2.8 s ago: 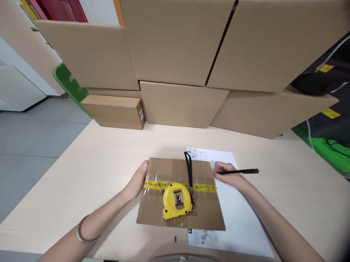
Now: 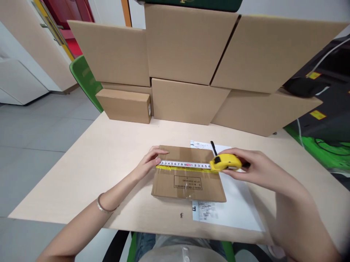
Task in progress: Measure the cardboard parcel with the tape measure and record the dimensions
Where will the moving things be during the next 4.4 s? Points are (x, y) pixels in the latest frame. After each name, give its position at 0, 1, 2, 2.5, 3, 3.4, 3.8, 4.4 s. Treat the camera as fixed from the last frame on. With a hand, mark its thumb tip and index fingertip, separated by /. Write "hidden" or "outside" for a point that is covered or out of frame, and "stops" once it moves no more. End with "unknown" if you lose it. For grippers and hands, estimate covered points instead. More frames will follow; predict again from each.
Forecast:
cardboard parcel with yellow tape: (188, 173) (188, 173) (188, 173) (188, 173) (187, 172) (194, 167) (200, 176) (201, 174)
yellow tape measure: (226, 162) (203, 188) (195, 137) (207, 199) (230, 170) (270, 171) (210, 149) (230, 163)
left hand: (160, 158)/(166, 153) (189, 204)/(186, 190) (191, 226)/(202, 198) (184, 228)/(191, 193) (159, 148)/(164, 151) (162, 168)/(160, 139) (165, 196)/(157, 149) (165, 197)/(169, 162)
right hand: (222, 168)/(216, 159) (208, 193)/(198, 192) (198, 138)/(188, 136) (215, 196)/(192, 191) (231, 164)/(230, 170) (274, 165)/(262, 165) (199, 158)/(200, 137) (224, 171)/(216, 156)

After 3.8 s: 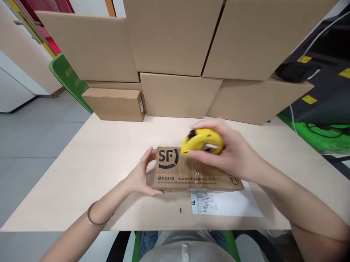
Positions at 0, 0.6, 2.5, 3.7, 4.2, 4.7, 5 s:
cardboard parcel with yellow tape: (197, 170) (197, 169) hidden (186, 172) stops
yellow tape measure: (202, 143) (225, 155) (183, 178) stops
black pen: (210, 145) (210, 145) (210, 145) (231, 142) stops
left hand: (162, 194)/(150, 147) (162, 195)/(163, 159) unknown
right hand: (191, 153)/(191, 131) (219, 164)/(210, 149) (202, 145)/(205, 141) (209, 145)/(208, 145) (209, 145)/(208, 144) unknown

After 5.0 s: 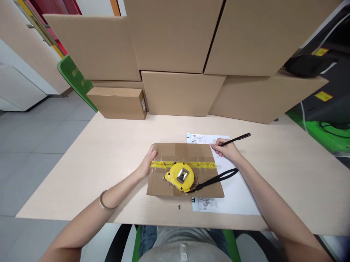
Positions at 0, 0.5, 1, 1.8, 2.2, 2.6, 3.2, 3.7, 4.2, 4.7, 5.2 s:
yellow tape measure: (180, 176) (180, 176) (180, 176) (180, 176) (180, 177) (167, 162) (191, 158) (232, 159) (156, 157) (197, 199) (193, 146)
black pen: (232, 140) (234, 140) (226, 142) (211, 144) (199, 148) stops
left hand: (156, 149)/(163, 145) (155, 149)/(162, 146) (156, 149)/(163, 145) (156, 150)/(161, 142) (154, 150)/(165, 150) (145, 147)/(163, 150) (156, 159)/(164, 151) (156, 158)/(164, 151) (143, 146)/(163, 149) (173, 195)/(179, 187) (181, 211)/(195, 196)

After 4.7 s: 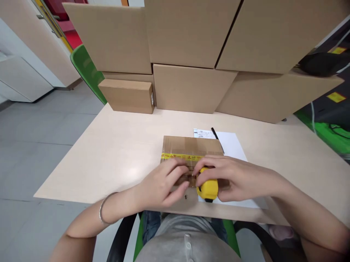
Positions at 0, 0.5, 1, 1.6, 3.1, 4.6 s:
cardboard parcel with yellow tape: (192, 159) (192, 159) (192, 159) (192, 159) (207, 159) (206, 161)
yellow tape measure: (208, 186) (204, 137) (206, 182) (202, 128) (291, 157) (271, 155)
left hand: (185, 181)/(190, 174) (191, 197)/(204, 184) (185, 196)/(186, 192) (191, 208)/(203, 189) (171, 166)/(165, 136) (171, 183)/(171, 150)
right hand: (218, 188)/(201, 189) (207, 142)/(195, 139) (212, 186)/(201, 184) (207, 129)/(195, 125) (304, 153)/(286, 148) (268, 163)/(264, 156)

